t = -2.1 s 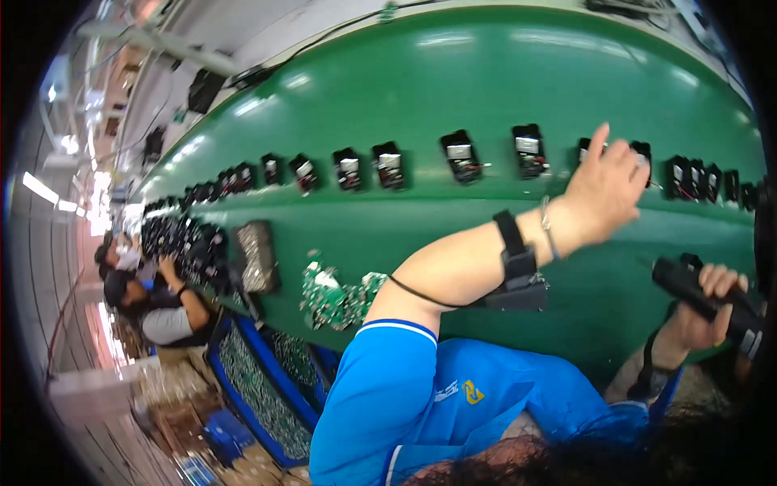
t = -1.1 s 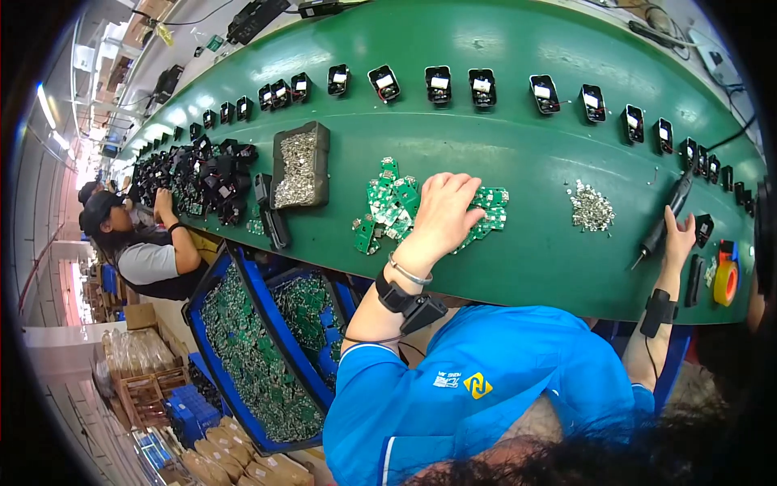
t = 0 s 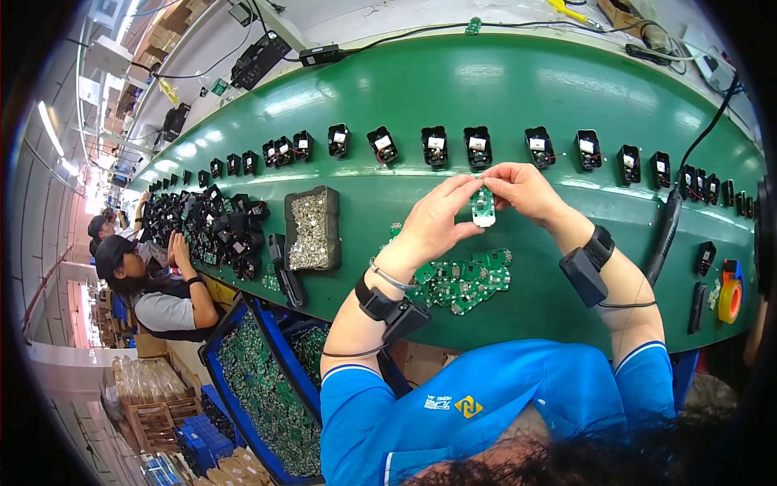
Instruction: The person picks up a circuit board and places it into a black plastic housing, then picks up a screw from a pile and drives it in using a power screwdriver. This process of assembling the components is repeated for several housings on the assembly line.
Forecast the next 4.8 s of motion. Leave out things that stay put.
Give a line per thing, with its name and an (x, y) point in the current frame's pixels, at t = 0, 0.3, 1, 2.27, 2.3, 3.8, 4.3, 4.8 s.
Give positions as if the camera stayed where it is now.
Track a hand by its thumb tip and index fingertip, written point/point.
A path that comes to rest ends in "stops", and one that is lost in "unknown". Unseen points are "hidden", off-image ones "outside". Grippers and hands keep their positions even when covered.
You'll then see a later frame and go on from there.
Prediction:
small green circuit board: (483, 207) (482, 197) (468, 143) (466, 149) (466, 149) (457, 141) (453, 141) (475, 140)
left hand: (480, 236)/(477, 179) (482, 221)/(479, 164) (473, 165)/(459, 119) (470, 172)/(463, 127) (468, 172)/(463, 127) (453, 159)/(451, 124) (451, 156)/(445, 128) (495, 171)/(497, 132)
right hand: (486, 180)/(480, 182) (485, 172)/(481, 174) (488, 163)/(481, 144) (487, 158)/(476, 151) (489, 156)/(480, 148) (493, 186)/(488, 177) (550, 248)/(543, 232) (703, 259)/(728, 265)

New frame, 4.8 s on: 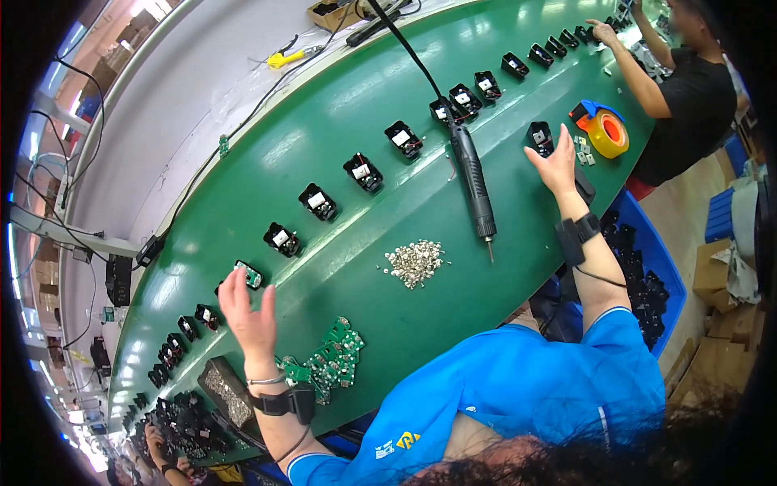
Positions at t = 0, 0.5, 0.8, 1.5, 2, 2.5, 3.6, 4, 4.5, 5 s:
black power screwdriver: (474, 180) (474, 180) (474, 180) (474, 180) (509, 177) (571, 174) (568, 159) (569, 158) (569, 158) (560, 151)
black plastic housing with red wire: (540, 137) (539, 131) (500, 180) (456, 223) (464, 209) (470, 193) (470, 193) (470, 193) (470, 193) (478, 193)
small silver screw: hidden hidden hidden hidden hidden hidden (476, 228) (483, 222) (485, 213) (479, 180)
left hand: (267, 290)/(242, 269) (420, 260)/(410, 230) (471, 230)/(453, 199) (449, 228)/(438, 207) (457, 209)/(452, 193) (447, 258)/(446, 241) (466, 228)/(475, 226) (474, 217)/(487, 220) (476, 208)/(493, 208) (482, 228)/(463, 173)
right hand: (530, 148)/(561, 122) (533, 140)/(554, 106) (495, 195)/(506, 133) (476, 180)/(495, 141) (507, 179)/(496, 170) (583, 167)/(560, 136) (592, 161)/(574, 110) (598, 163)/(578, 115) (599, 163)/(583, 117) (579, 156)/(572, 117)

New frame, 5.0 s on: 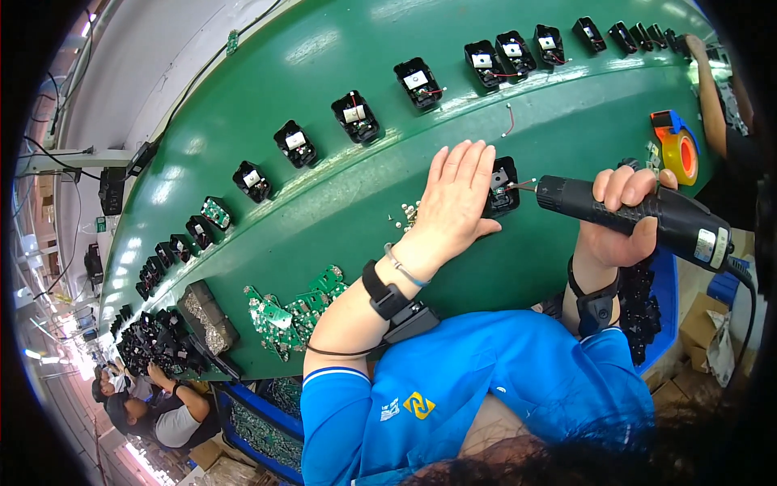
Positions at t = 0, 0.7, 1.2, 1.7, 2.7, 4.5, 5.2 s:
black power screwdriver: (634, 214) (625, 198) (619, 187) (620, 189) (621, 189) (634, 177) (637, 189)
black plastic housing with red wire: (503, 185) (512, 179) (515, 178) (518, 177) (523, 177) (325, 135) (319, 133)
left hand: (494, 222)/(492, 151) (507, 210)/(505, 148) unknown

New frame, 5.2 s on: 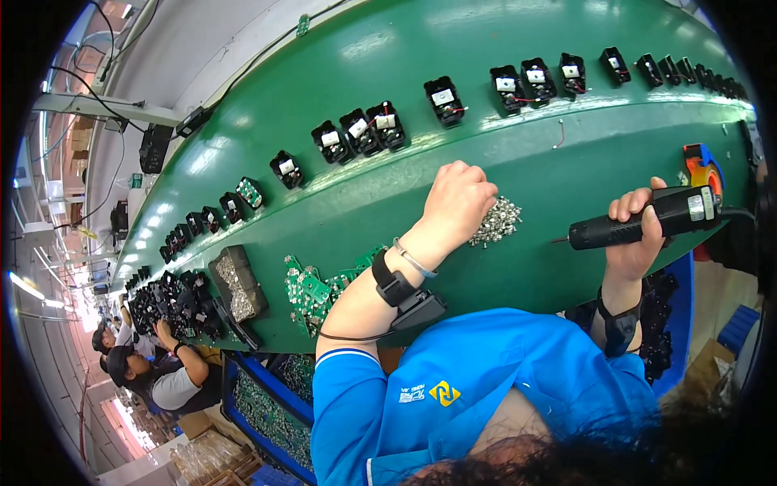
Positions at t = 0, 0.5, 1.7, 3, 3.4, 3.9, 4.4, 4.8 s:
black power screwdriver: (641, 219) (652, 216) (659, 199) (582, 55) (575, 58) (563, 63) (568, 69) (624, 140)
small silver screw: hidden hidden (523, 214) (496, 69) hidden hidden hidden hidden
left hand: (490, 200)/(491, 195) (489, 197)/(484, 192) (516, 220)/(516, 200) (517, 117)/(505, 73) (517, 119)/(504, 75) (514, 120)/(501, 82) (503, 118)/(492, 79) (467, 215)/(476, 200)
right hand: (650, 213)/(652, 175) (658, 209)/(660, 173) (687, 207)/(683, 136) (582, 52)/(586, 17) (568, 56)/(576, 20) (552, 66)/(560, 31) (560, 70)/(568, 28) (640, 148)/(637, 99)

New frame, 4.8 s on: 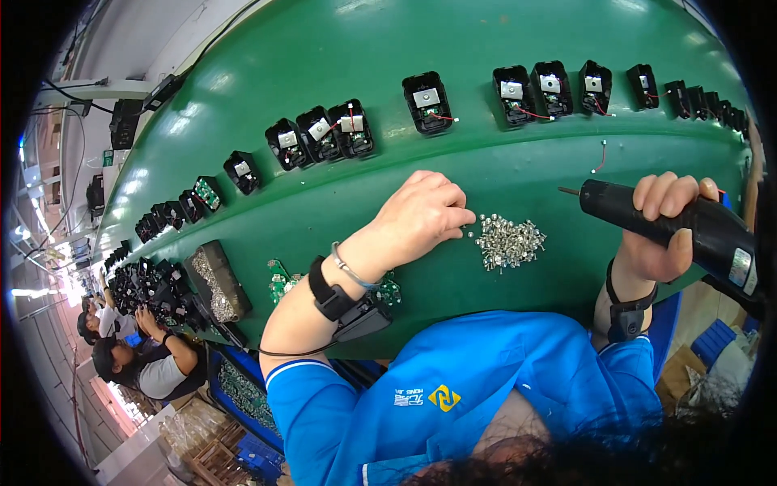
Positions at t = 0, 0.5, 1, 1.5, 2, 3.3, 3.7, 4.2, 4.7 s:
black power screwdriver: (671, 226) (694, 228) (708, 224) (707, 221) (705, 218) (643, 107) (637, 106) (622, 103) (670, 205)
small silver screw: hidden (544, 184) (567, 183) (567, 182) (572, 182) hidden hidden hidden hidden
left hand: (456, 235)/(469, 221) (535, 189)/(538, 181) (561, 178)/(567, 182) (562, 177)/(566, 179) (570, 180)/(570, 183) (537, 125)/(533, 73) (531, 127)/(530, 72) (524, 129)/(527, 76) (490, 211)/(502, 186)
right hand: (686, 249)/(704, 181) (733, 276)/(748, 194) (741, 263)/(754, 184) unknown

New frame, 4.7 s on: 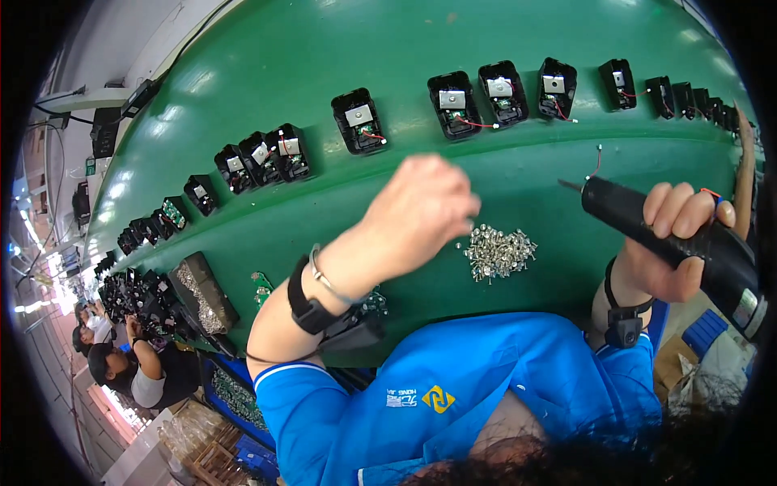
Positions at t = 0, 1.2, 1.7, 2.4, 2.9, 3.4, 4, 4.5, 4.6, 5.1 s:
black power screwdriver: (674, 241) (699, 248) (706, 177) (668, 117) (663, 116) (661, 116) (648, 112) (672, 131) (680, 140) (702, 191)
small silver screw: hidden (560, 186) (592, 113) (559, 84) hidden hidden hidden hidden hidden hidden
left hand: (461, 228)/(473, 201) (550, 175)/(560, 184) (539, 132)/(541, 73) (539, 121)/(551, 66) (539, 123)/(550, 70) (536, 123)/(547, 70) (533, 119)/(539, 72) (525, 123)/(529, 62) (527, 122)/(526, 58) (513, 97)/(509, 72)
right hand: (691, 284)/(730, 206) (728, 302)/(752, 224) (732, 214)/(750, 161) (667, 105)/(682, 70) (660, 106)/(677, 69) (657, 106)/(676, 68) (629, 97)/(658, 67) (677, 133)/(692, 91) (683, 142)/(698, 102) (707, 194)/(722, 156)

